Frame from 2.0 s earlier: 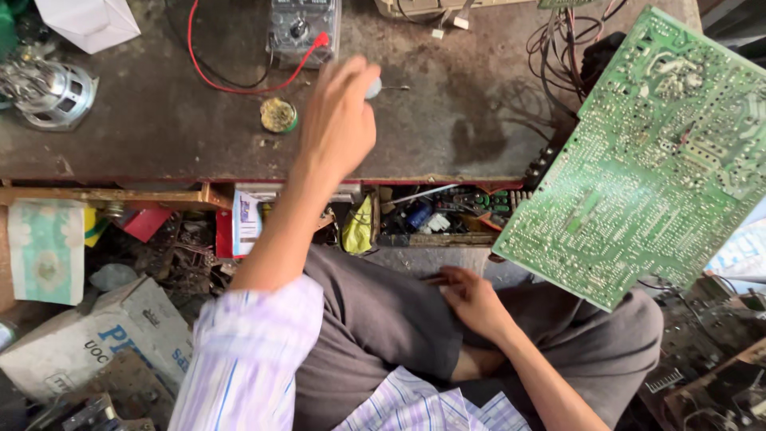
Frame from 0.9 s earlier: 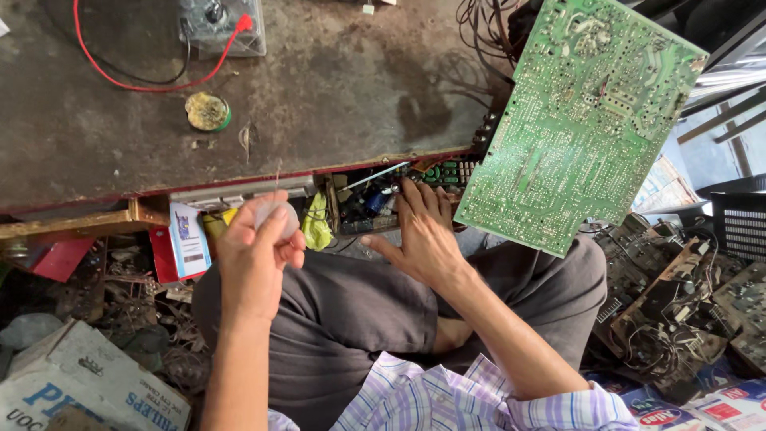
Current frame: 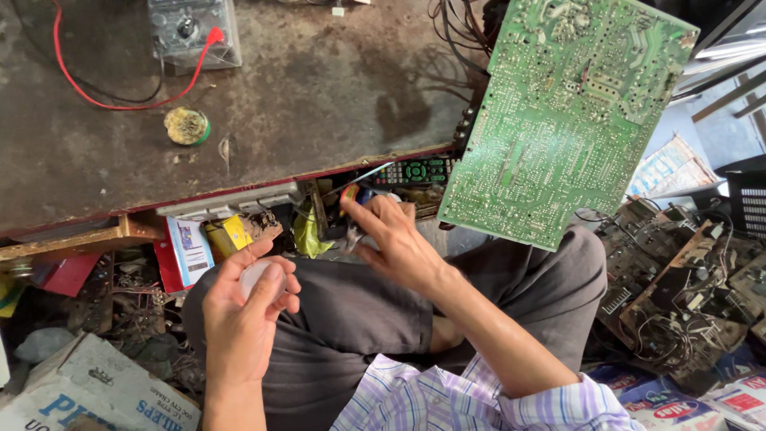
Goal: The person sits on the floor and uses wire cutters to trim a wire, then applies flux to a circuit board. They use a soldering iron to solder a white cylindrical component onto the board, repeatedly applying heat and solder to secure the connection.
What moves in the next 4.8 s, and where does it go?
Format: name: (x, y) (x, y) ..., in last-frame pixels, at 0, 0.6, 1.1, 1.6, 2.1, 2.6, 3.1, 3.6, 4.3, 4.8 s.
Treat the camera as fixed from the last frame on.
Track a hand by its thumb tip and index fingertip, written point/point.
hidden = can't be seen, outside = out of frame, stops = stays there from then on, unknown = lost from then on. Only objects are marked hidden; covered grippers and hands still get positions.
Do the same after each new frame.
small white solder wire spool: (261, 281) (393, 311) hidden hidden hidden hidden hidden hidden hidden hidden
red and yellow wire cutters: (351, 201) (505, 322) (468, 301) (450, 293) (444, 291) (445, 293) (448, 297) (444, 295) stops
left hand: (274, 268)/(272, 244) (401, 279)/(409, 276) (412, 273)/(420, 274) (409, 276)/(416, 281) (415, 280)/(418, 284) (417, 281)/(419, 285) (418, 282)/(421, 287) (414, 280)/(419, 282) stops
right hand: (353, 262)/(347, 205) (525, 307)/(485, 285) (465, 326)/(468, 267) (446, 313)/(456, 258) (440, 315)/(446, 256) (441, 315)/(446, 257) (441, 312)/(443, 273) (441, 308)/(442, 276) (447, 313)/(445, 250) (448, 316)/(443, 252)

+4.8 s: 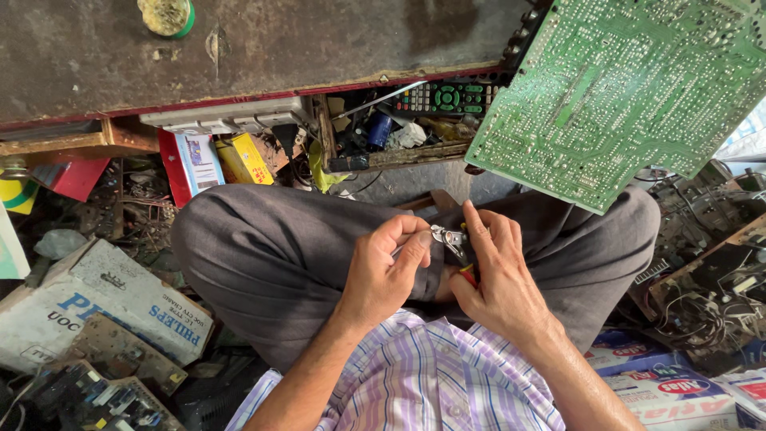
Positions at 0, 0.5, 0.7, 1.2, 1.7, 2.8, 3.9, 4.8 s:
small white solder wire spool: hidden hidden hidden (371, 255) (294, 300) (452, 238) (391, 218) hidden
red and yellow wire cutters: (458, 249) (457, 250) (458, 252) (471, 249) (292, 28) outside stops
left hand: (428, 234)/(432, 237) (426, 235)/(429, 239) (425, 235)/(427, 238) (376, 211)/(388, 207) (287, 270)/(273, 239) (477, 234)/(475, 222) (418, 214)/(412, 214) (148, 25)/(140, 26)
right hand: (464, 275)/(470, 204) (461, 277)/(465, 211) (459, 273)/(463, 225) (455, 271)/(455, 219) (290, 57)/outside (477, 233)/(471, 234) (436, 206)/(428, 212) (190, 64)/outside

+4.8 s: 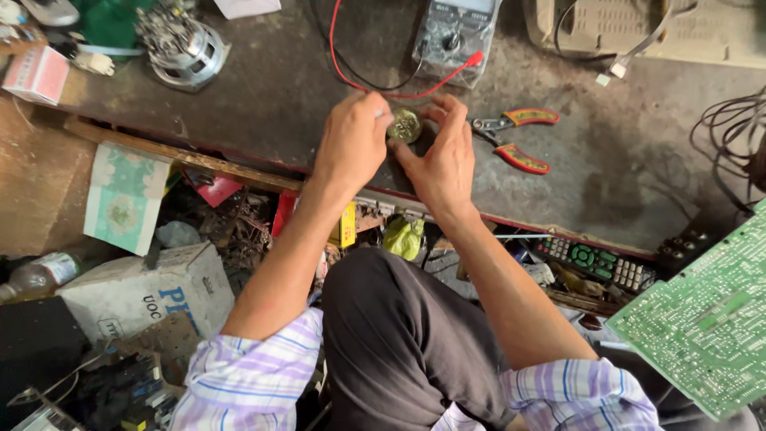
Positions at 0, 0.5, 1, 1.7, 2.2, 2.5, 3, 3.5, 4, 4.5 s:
small white solder wire spool: hidden hidden hidden (321, 229) (335, 230) (334, 221) (406, 95) (409, 83) (404, 82) (412, 89)
left hand: (387, 117)/(381, 116) (379, 107)/(382, 106) (394, 108)/(399, 103) (344, 219)/(337, 204) (354, 221)/(344, 209) (358, 214)/(349, 201) (413, 92)/(404, 71) (412, 80)/(406, 59) (409, 78)/(400, 58) (418, 88)/(407, 66)
right hand: (394, 148)/(438, 101) (397, 148)/(441, 98) (396, 147)/(440, 97) (519, 298)/(513, 300) (494, 281)/(496, 286) (524, 271)/(527, 274) (517, 255)/(520, 256) (514, 262)/(518, 262) (516, 257)/(521, 255) (516, 257)/(521, 253)

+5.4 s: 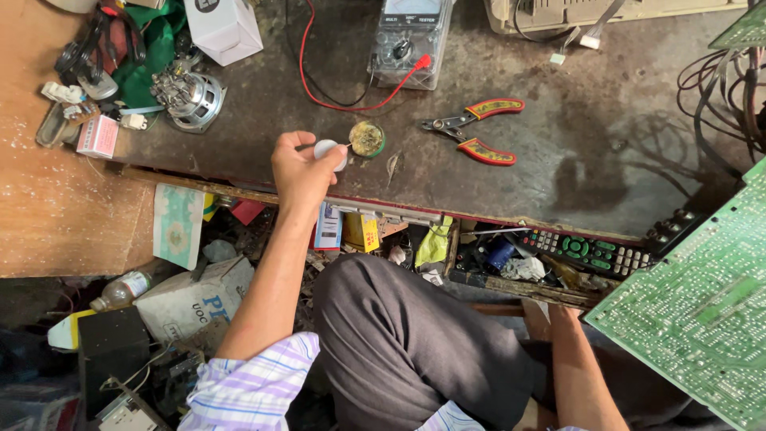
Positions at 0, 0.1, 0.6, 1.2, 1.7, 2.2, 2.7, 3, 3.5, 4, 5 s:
small white solder wire spool: (329, 154) (324, 161) (319, 158) (338, 187) (364, 212) (470, 233) (587, 336) (588, 305) (615, 320) (646, 326) (641, 330)
left hand: (341, 149)/(313, 138) (336, 154)/(311, 144) (334, 156)/(321, 144) (332, 186)/(340, 173) (377, 210)/(372, 199) (483, 233)/(480, 217) (606, 352)/(604, 320) (609, 325)/(606, 302) (632, 332)/(616, 308) (659, 343)/(646, 321) (656, 343)/(641, 320)
right hand: (542, 257)/(549, 248) (541, 256)/(549, 247) (540, 259)/(547, 248) (542, 256)/(551, 245) (553, 290)/(547, 292) outside outside outside outside outside outside

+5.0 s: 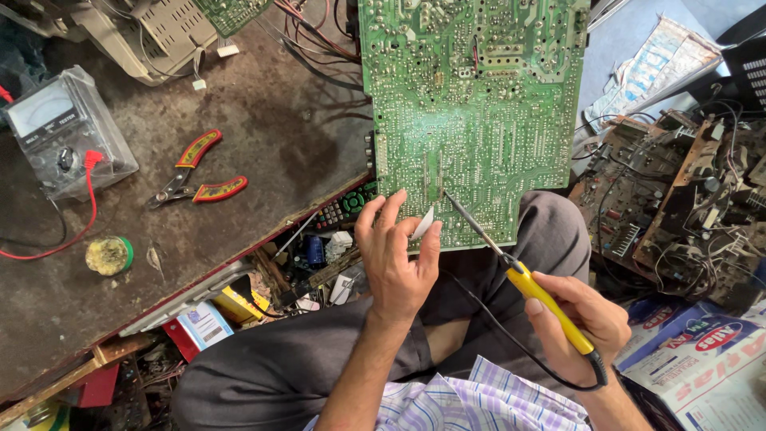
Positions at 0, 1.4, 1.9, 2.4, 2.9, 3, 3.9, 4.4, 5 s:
yellow-handled soldering iron: (517, 273) (521, 269) (525, 265) (534, 283) (535, 274) (536, 273) (525, 268) stops
right hand: (535, 294)/(543, 273) (539, 290)/(544, 269) (550, 286)/(546, 268) (560, 302)/(559, 282) (561, 293)/(559, 275) (561, 293)/(559, 275) (550, 287)/(548, 270) (545, 286)/(547, 269) (553, 292)/(547, 275)

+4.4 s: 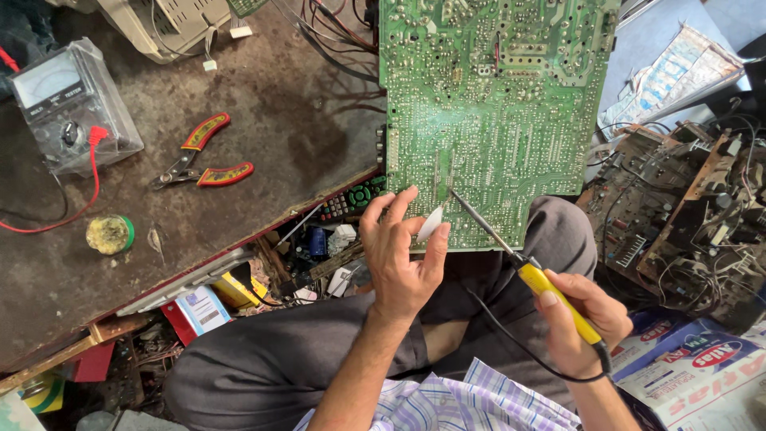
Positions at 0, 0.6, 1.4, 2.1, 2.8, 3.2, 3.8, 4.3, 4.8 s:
small white solder wire spool: (430, 224) (431, 225) (427, 231) (428, 231) (428, 229) (426, 228) (415, 201) (422, 225) (420, 225)
yellow-handled soldering iron: (529, 273) (528, 274) (537, 278) (539, 278) (529, 271) (547, 280) (560, 267) (546, 284) (538, 280)
left hand: (447, 225)/(422, 220) (447, 227)/(424, 220) (445, 232)/(420, 229) (445, 233)/(422, 231) (447, 230)/(422, 229) (445, 229)/(421, 226) (435, 203)/(411, 200) (441, 229)/(419, 222) (438, 229)/(416, 221)
right hand: (549, 292)/(552, 275) (557, 299)/(552, 281) (554, 294)/(566, 280) (557, 293)/(569, 279) (550, 288)/(559, 275) (568, 295)/(579, 284) (588, 289)/(597, 280) (574, 302)/(578, 295) (565, 295)/(571, 295)

